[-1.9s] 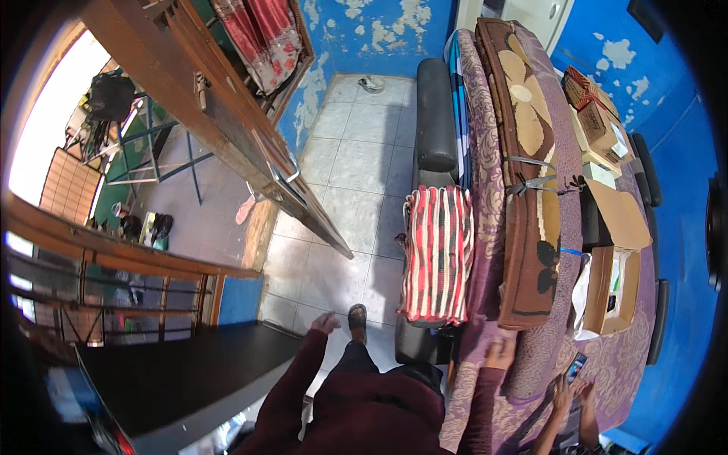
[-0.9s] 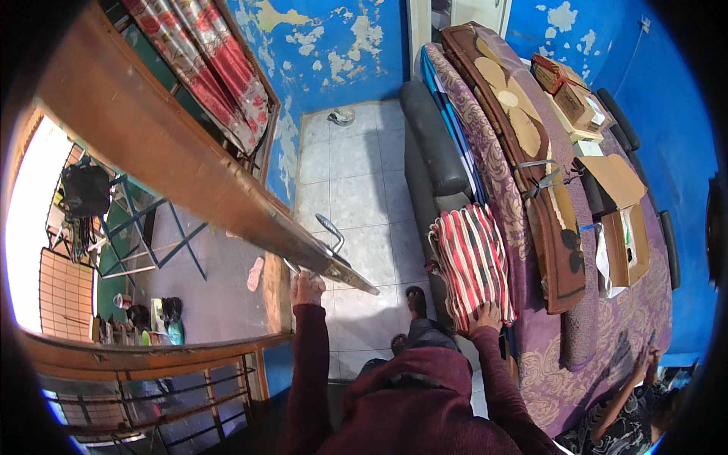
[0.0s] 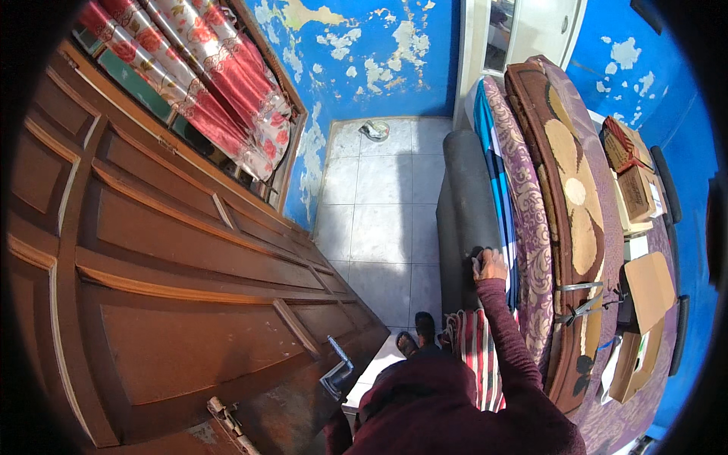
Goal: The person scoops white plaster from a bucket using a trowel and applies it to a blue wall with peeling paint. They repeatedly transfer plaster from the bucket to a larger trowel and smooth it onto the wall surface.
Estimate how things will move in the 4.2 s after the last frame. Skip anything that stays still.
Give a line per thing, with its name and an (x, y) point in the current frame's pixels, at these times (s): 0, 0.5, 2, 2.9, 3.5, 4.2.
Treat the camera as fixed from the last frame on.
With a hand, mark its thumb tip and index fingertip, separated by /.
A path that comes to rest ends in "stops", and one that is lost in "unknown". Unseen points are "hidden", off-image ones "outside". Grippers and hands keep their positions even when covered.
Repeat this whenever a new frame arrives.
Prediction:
left hand: (317, 366)/(320, 364) (322, 363)/(325, 360) (338, 264)/(334, 268) (352, 182)/(345, 184) (359, 165)/(350, 159) (366, 154)/(363, 156)
right hand: (474, 262)/(482, 258) (466, 246)/(478, 220) (422, 189)/(422, 182) (384, 159)/(390, 164) (380, 149)/(386, 155) (379, 134)/(380, 133)

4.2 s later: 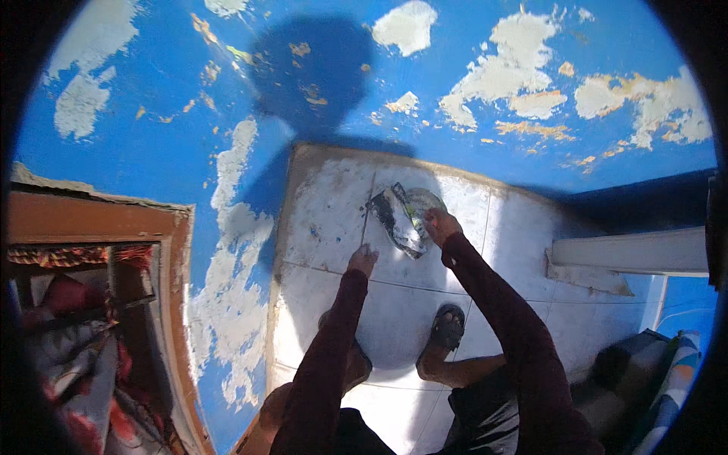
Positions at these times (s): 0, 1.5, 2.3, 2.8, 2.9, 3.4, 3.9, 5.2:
putty knife with green and black handle: (419, 223) (476, 218) (497, 217) (452, 210) (450, 216) (450, 236) (454, 226) (449, 220)
wide scraper with red grip edge: hidden (434, 245) (432, 222) (358, 235) (362, 238) (374, 229) (392, 210) (405, 209)
left hand: (377, 254)/(367, 245) (419, 219)/(427, 207) (407, 192)/(403, 183) (346, 219)/(343, 212) (348, 224)/(344, 217) (358, 216)/(359, 213) (379, 195)/(385, 189) (388, 203)/(394, 201)
right hand: (422, 222)/(426, 215) (470, 196)/(477, 198) (496, 193)/(498, 195) (477, 197)/(472, 193) (467, 206)/(462, 203) (453, 236)/(454, 226) (471, 221)/(467, 218) (455, 218)/(453, 213)

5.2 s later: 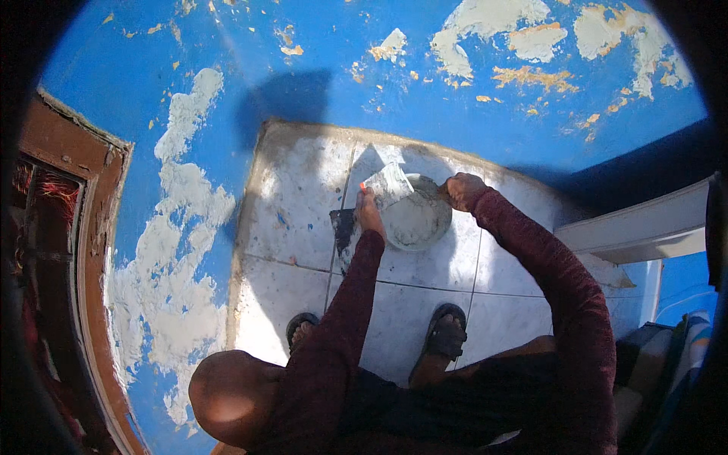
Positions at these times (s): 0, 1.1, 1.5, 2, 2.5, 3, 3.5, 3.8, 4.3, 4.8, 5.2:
small round plaster bucket: (414, 213) (414, 213) (414, 213) (441, 219) (474, 170) (467, 167) (454, 173) (488, 197) (466, 185) (484, 197) (465, 183)
putty knife with green and black handle: (441, 193) (462, 226) (458, 227) (460, 232) (495, 170) (480, 182) (472, 168) (482, 143) (471, 182) (480, 156) (478, 182)
wide scraper with red grip edge: (388, 184) (374, 248) (360, 253) (355, 263) stops
left hand: (367, 189)/(375, 189) (350, 233)/(348, 237) (338, 232)/(321, 231) (398, 220)/(385, 220) (420, 184)/(413, 166) (430, 186)/(391, 157) (420, 194)/(386, 170) (424, 194)/(405, 170) (412, 193)/(397, 171) (420, 205)/(402, 175) (413, 199)/(391, 172)
right hand: (447, 198)/(443, 195) (463, 232)/(464, 226) (463, 236)/(464, 226) (462, 239)/(463, 230) (507, 184)/(507, 169) (486, 199)/(490, 189) (486, 184)/(484, 172) (490, 155)/(478, 138) (492, 199)/(482, 182) (490, 172)/(494, 173) (489, 197)/(492, 185)

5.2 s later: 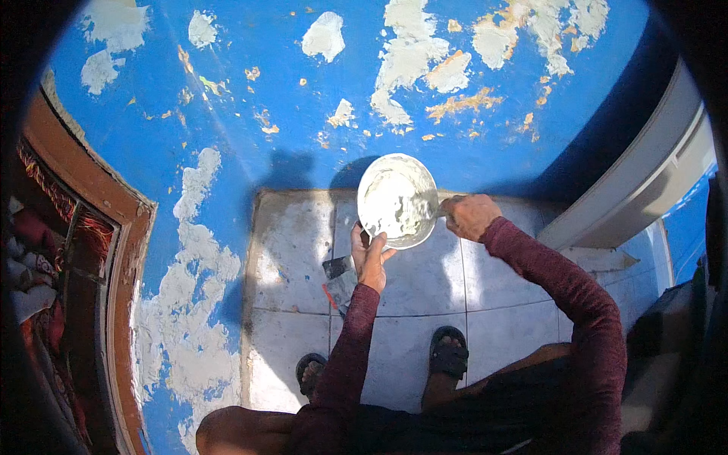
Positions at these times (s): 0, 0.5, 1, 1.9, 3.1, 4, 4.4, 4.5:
small round plaster bucket: (398, 201) (398, 194) (405, 201) (410, 214) (410, 210) (403, 207) stops
putty knife with green and black handle: (440, 209) (430, 203) (431, 205) (437, 189) (428, 179) (418, 195) (423, 180) (413, 202)
left hand: (385, 236)/(365, 218) (395, 234)/(362, 218) (401, 245)/(364, 221) (389, 248)/(369, 216) (383, 234)/(372, 212) stops
right hand: (453, 219)/(454, 209) (437, 212)/(437, 198) (431, 212)/(433, 204) (449, 198)/(437, 187) (439, 186)/(427, 176) (430, 212)/(434, 208) (432, 207)/(425, 195) (422, 220)/(416, 207)

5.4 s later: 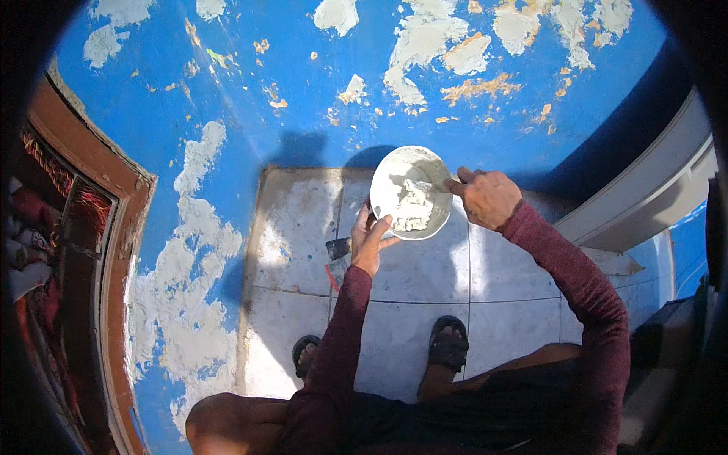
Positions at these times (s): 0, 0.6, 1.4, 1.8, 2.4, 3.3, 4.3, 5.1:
small round plaster bucket: (412, 193) (416, 197) stops
putty knife with green and black handle: (444, 185) (445, 188) (447, 189) (449, 201) (453, 202) (431, 211) (445, 209) (449, 195)
left hand: (388, 217)/(378, 198) (397, 222)/(378, 201) stops
right hand: (469, 207)/(450, 191) (464, 205)/(448, 190) (459, 205)/(459, 201) (461, 212)/(452, 201) (462, 207)/(465, 208) (448, 222)/(444, 212) (456, 219)/(447, 207) (471, 211)/(457, 196)

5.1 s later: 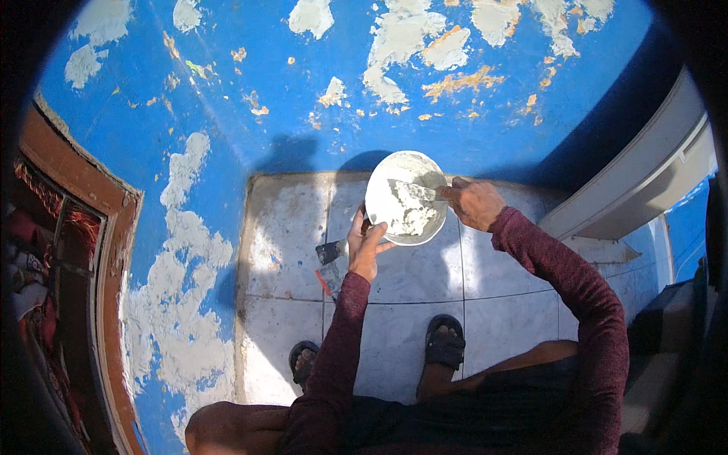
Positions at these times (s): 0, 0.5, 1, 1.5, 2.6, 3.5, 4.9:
small round plaster bucket: (406, 198) (420, 217) stops
putty knife with green and black handle: (435, 193) (452, 219) (447, 231) (455, 231) (439, 241) stops
wide scraper with red grip edge: (332, 276) (332, 276) (334, 273) (359, 241) (302, 280) (303, 254) (313, 233)
dark rectangular metal plastering blade: (330, 255) (330, 255) (330, 255) (330, 255) (321, 268) (341, 272) (312, 271)
left hand: (384, 224)/(371, 204) (405, 231)/(401, 224) (343, 285)/(323, 264) (347, 244)/(342, 242) (300, 285)/(304, 280) (314, 262)/(312, 260) (334, 250)/(333, 240)
right hand: (458, 208)/(443, 194) (460, 226)/(455, 214) (451, 234)/(449, 228) (454, 237)/(452, 232) (341, 293)/(354, 266) (372, 283)/(376, 271) (350, 272)/(350, 269)

